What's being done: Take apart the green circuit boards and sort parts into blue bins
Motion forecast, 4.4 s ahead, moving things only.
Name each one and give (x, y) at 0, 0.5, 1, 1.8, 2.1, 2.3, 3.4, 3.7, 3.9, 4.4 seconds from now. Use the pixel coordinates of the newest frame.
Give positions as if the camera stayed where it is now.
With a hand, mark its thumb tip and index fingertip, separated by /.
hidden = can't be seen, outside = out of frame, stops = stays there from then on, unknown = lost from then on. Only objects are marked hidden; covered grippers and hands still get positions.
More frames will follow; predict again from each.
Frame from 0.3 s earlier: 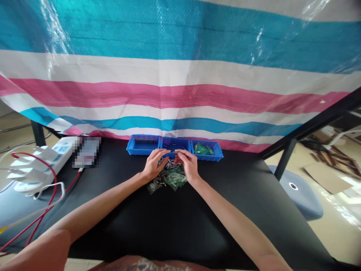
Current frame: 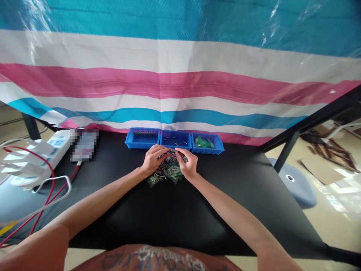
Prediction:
bunch of small black and silver capacitors: (171, 151) (162, 155) (160, 153) (160, 155) (162, 154) (163, 153) (160, 156) (159, 156) (158, 155) (161, 151)
left hand: (170, 155)/(171, 149) (169, 155)/(171, 151) (166, 152)/(168, 149) (166, 152)/(171, 147) (165, 152)/(168, 146) (165, 153)/(169, 147) (168, 154)/(170, 149) (166, 153)/(168, 150) (164, 154)/(165, 149) (163, 151)/(167, 146)

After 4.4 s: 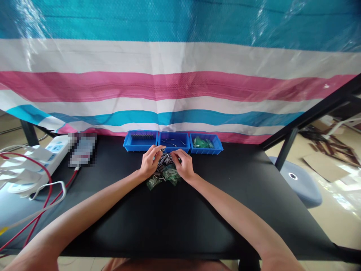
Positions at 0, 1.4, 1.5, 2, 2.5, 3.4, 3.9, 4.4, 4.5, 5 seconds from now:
bunch of small black and silver capacitors: (159, 153) (159, 156) (159, 157) (157, 157) (156, 157) (157, 151) (148, 127) (151, 134) (152, 134) hidden
left hand: (161, 153)/(165, 147) (166, 156)/(167, 150) (166, 156)/(168, 151) (165, 155)/(166, 150) (162, 155)/(163, 150) (160, 152)/(161, 147) (150, 130)/(149, 126) (153, 136)/(155, 134) stops

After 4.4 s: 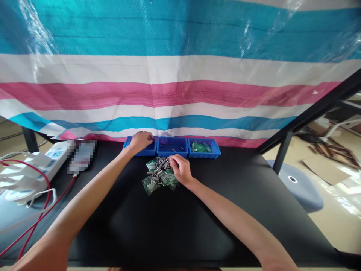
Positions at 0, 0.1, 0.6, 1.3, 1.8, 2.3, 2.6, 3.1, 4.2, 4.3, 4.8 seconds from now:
small green circuit board: (152, 165) (152, 165) (152, 165) (153, 164) (162, 162) (168, 161) (165, 155) stops
left hand: (152, 141)/(153, 139) (151, 141)/(152, 139) (152, 140)/(151, 139) (156, 167)/(154, 166) (163, 182)/(167, 173) (166, 160)/(167, 161) (159, 157)/(158, 163) (163, 161)/(164, 159) (165, 161)/(162, 162) (165, 161)/(163, 161) (166, 162)/(161, 163)
right hand: (171, 159)/(167, 160) (171, 159)/(167, 160) (171, 159)/(166, 160) (171, 159)/(166, 160) (175, 156)/(170, 158) (183, 156)/(174, 155) (170, 161)/(169, 161) (170, 162)/(170, 164) (170, 161)/(172, 168) (170, 161)/(170, 167) (171, 160)/(170, 162)

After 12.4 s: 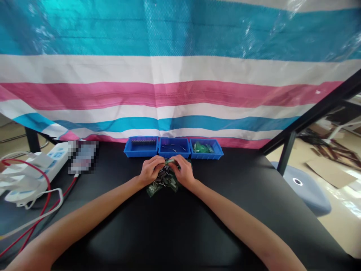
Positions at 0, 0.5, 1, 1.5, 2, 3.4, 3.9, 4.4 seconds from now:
left hand: (163, 165)/(165, 165) (165, 164)/(165, 162) (164, 162)/(164, 161) (166, 163)/(165, 157) (164, 161)/(160, 165) (162, 162)/(162, 154) (161, 162)/(163, 159) (166, 164)/(165, 161)

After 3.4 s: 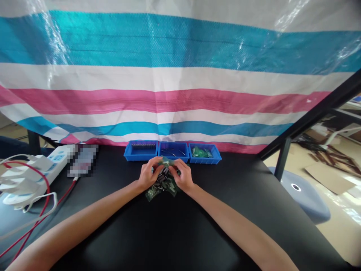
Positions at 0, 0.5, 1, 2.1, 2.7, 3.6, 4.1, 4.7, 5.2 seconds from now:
small green circuit board: (165, 162) (167, 164) (170, 165) (199, 151) stops
left hand: (162, 166)/(162, 158) (160, 165)/(163, 162) (166, 168)/(165, 165) (162, 163)/(163, 160) (160, 163)/(161, 159) (161, 164)/(161, 160) (162, 164)/(162, 161) (162, 164)/(163, 162) (164, 166)/(166, 161)
right hand: (170, 167)/(170, 168) (169, 168)/(169, 169) (172, 167)/(170, 167) (199, 150)/(200, 148) (179, 176)/(180, 175) (172, 165)/(171, 163) (173, 163)/(170, 160) (172, 166)/(169, 163) (172, 165)/(169, 163)

